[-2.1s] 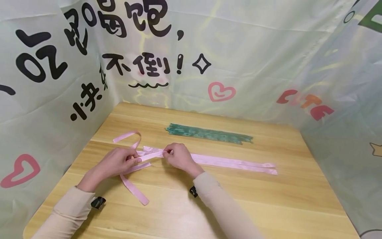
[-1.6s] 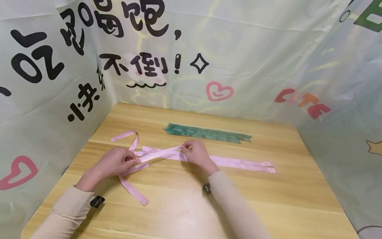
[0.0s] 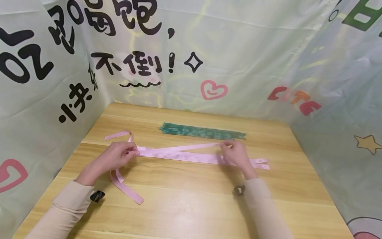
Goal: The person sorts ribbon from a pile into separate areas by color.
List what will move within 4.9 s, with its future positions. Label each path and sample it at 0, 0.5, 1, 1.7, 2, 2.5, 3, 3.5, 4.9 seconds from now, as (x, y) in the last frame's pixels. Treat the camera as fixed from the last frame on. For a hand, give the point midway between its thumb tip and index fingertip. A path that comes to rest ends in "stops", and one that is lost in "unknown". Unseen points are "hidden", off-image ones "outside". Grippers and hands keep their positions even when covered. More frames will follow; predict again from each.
pink satin ribbon: (172, 149) (178, 149) (185, 148) (191, 148) (191, 148) (192, 148) (195, 151) (195, 155) (195, 161)
right hand: (224, 145) (234, 147) (243, 148) (253, 149) (253, 149) (254, 149) (260, 151) (261, 155) (262, 165)

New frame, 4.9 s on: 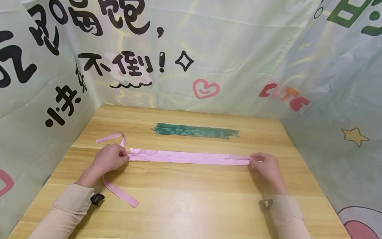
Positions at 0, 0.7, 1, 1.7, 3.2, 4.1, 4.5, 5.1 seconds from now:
pink satin ribbon: (189, 160) (191, 163) (190, 163) (190, 163) (184, 166) stops
pink satin ribbon: (104, 178) (104, 178) (104, 178) (104, 178) (117, 156) (113, 166) (111, 169) (110, 171)
left hand: (128, 160) (129, 162) (129, 162) (129, 161) (122, 175) (116, 186) (112, 191) (109, 195)
right hand: (255, 161) (255, 165) (255, 165) (258, 164) (192, 153) (145, 176) (129, 198) (134, 194)

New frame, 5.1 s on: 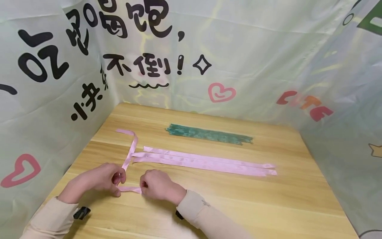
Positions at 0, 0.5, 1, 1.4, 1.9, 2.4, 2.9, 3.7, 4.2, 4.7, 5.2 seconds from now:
pink satin ribbon: (125, 167) (130, 166) (136, 172) (146, 167) (157, 165) (170, 163) (182, 164) (200, 168) stops
left hand: (123, 190) (129, 181) (135, 176) (139, 170) (140, 168) (141, 167) (141, 165) (145, 162) (157, 166) (155, 166) (152, 160)
right hand: (146, 191) (148, 186) (165, 174) (183, 167) (199, 166) (216, 165) (235, 167) (259, 174) stops

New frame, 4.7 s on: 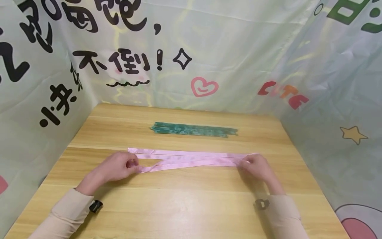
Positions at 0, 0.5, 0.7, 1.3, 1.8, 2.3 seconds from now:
right hand: (244, 165) (243, 167) (245, 169) (245, 174) stops

